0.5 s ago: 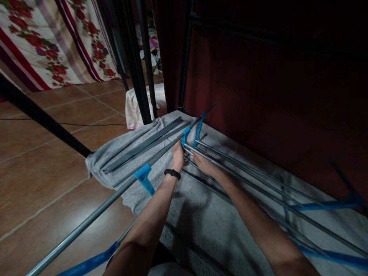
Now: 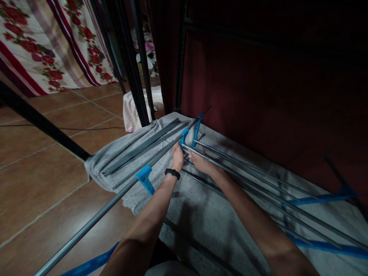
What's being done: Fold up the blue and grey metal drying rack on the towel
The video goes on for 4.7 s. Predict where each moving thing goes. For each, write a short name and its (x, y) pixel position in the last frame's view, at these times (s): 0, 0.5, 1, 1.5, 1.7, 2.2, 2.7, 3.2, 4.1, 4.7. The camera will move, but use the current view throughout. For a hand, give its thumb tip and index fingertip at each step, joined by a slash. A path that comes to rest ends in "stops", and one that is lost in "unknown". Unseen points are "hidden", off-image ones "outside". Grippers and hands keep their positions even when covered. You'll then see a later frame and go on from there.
blue and grey metal drying rack: (231, 181) (233, 185) (237, 191) (234, 188) (241, 187) (232, 187) (230, 189) (234, 190) (232, 187) (243, 187)
left hand: (175, 136)/(182, 146) (176, 138)/(184, 146) (189, 171)/(188, 168) (197, 165)/(196, 160) (200, 154)/(200, 154) (192, 148)/(189, 148) (186, 141)/(185, 137) (187, 142)/(187, 139) (184, 142)/(184, 138) (201, 162)/(208, 149)
right hand: (189, 157)/(185, 149) (190, 157)/(189, 152) (197, 180)/(191, 166) (200, 182)/(195, 170) (203, 181)/(196, 178) (220, 162)/(215, 153) (218, 163)/(213, 154) (222, 164)/(215, 154) (220, 160)/(212, 155) (221, 160)/(213, 151)

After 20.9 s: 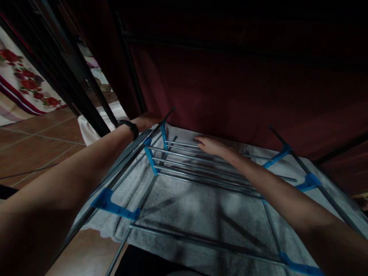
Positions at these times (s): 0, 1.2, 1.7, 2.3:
left hand: (168, 122)/(164, 123) (173, 122)/(171, 129) stops

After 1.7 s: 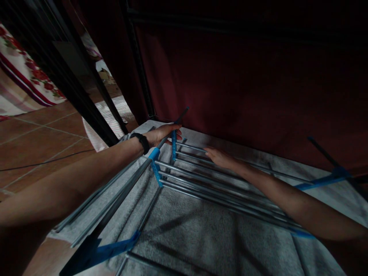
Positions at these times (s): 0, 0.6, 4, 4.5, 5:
blue and grey metal drying rack: (219, 193) (220, 194) (217, 193) (224, 197) (230, 196)
right hand: (206, 154)/(201, 151) (206, 154)/(200, 152) (336, 182)/(324, 189) outside/(366, 211) outside/(357, 210)

